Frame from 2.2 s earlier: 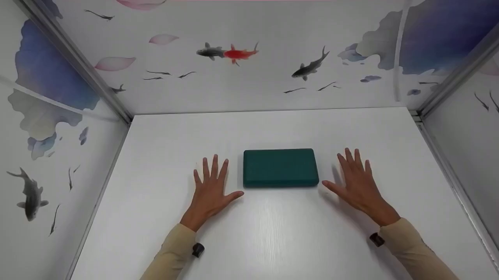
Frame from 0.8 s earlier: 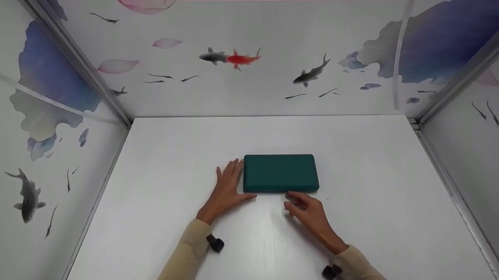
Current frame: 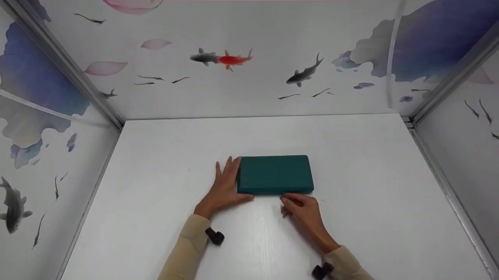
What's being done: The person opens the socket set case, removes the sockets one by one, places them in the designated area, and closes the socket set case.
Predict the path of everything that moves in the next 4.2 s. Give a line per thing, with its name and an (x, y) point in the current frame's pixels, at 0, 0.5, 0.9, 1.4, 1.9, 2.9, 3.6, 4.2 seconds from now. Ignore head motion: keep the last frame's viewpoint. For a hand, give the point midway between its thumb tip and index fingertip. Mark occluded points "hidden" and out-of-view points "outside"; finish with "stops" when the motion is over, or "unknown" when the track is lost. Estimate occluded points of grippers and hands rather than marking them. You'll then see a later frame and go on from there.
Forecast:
green socket set case: (275, 174) (277, 174) (278, 174) (280, 172) (280, 174) (277, 185) (279, 189) (280, 181)
left hand: (252, 177) (253, 174) (253, 174) (254, 173) (253, 175) (251, 175) (255, 185) (254, 190)
right hand: (285, 198) (282, 197) (281, 190) (284, 188) (283, 193) (310, 190) (321, 175) (322, 152)

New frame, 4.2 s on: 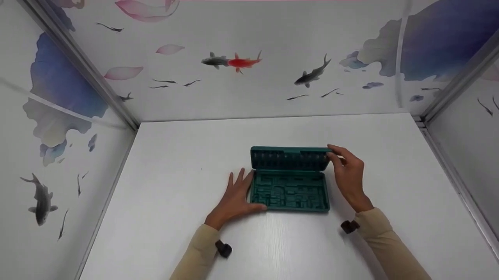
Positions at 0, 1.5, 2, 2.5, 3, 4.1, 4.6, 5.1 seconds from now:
right hand: (330, 150) (322, 156) (321, 155) (322, 155) (324, 153) (316, 151) stops

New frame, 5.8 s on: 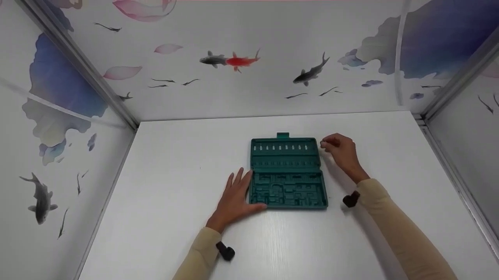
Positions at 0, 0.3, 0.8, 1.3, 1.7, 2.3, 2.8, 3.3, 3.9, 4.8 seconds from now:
small metal bit socket: (322, 148) (333, 152) (338, 160) stops
right hand: (325, 143) (335, 153) (340, 163) (339, 163) (338, 164) (337, 164) (338, 162) (314, 151) (308, 148) (308, 149)

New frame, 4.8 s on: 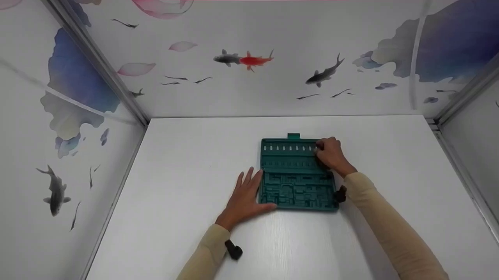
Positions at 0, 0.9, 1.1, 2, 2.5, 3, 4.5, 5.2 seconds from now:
small metal bit socket: (317, 148) (317, 149) (317, 148) (351, 155) (351, 163) (349, 164) hidden hidden
right hand: (318, 150) (320, 148) (320, 146) (351, 155) (354, 164) (352, 166) (322, 149) (313, 151)

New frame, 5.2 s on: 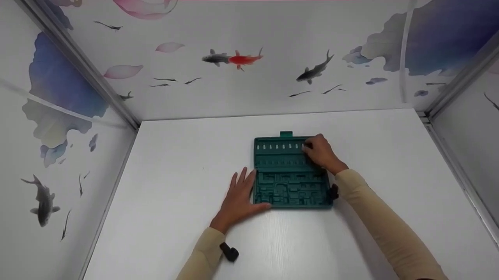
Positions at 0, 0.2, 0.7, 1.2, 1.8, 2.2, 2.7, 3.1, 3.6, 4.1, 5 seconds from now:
small metal bit socket: (303, 146) (303, 146) (303, 145) (304, 145) (309, 137) (323, 142) (343, 153) (342, 160) stops
right hand: (306, 148) (306, 145) (308, 146) (308, 145) (313, 138) (326, 143) (345, 156) (344, 163) (343, 163) (336, 154) (299, 149)

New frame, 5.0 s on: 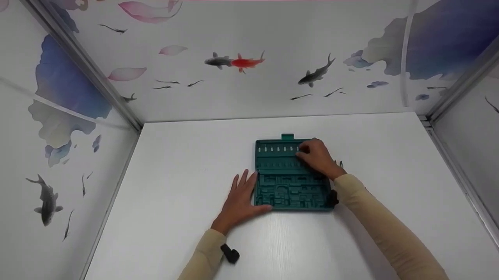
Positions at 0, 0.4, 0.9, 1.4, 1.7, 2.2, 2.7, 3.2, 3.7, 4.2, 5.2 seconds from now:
small metal bit socket: (298, 149) (298, 148) (298, 148) (298, 148) (308, 138) (334, 148) (346, 161) (346, 164) stops
right hand: (301, 152) (300, 151) (302, 148) (302, 148) (310, 140) (335, 149) (349, 164) (348, 166) (348, 166) (347, 161) (305, 151)

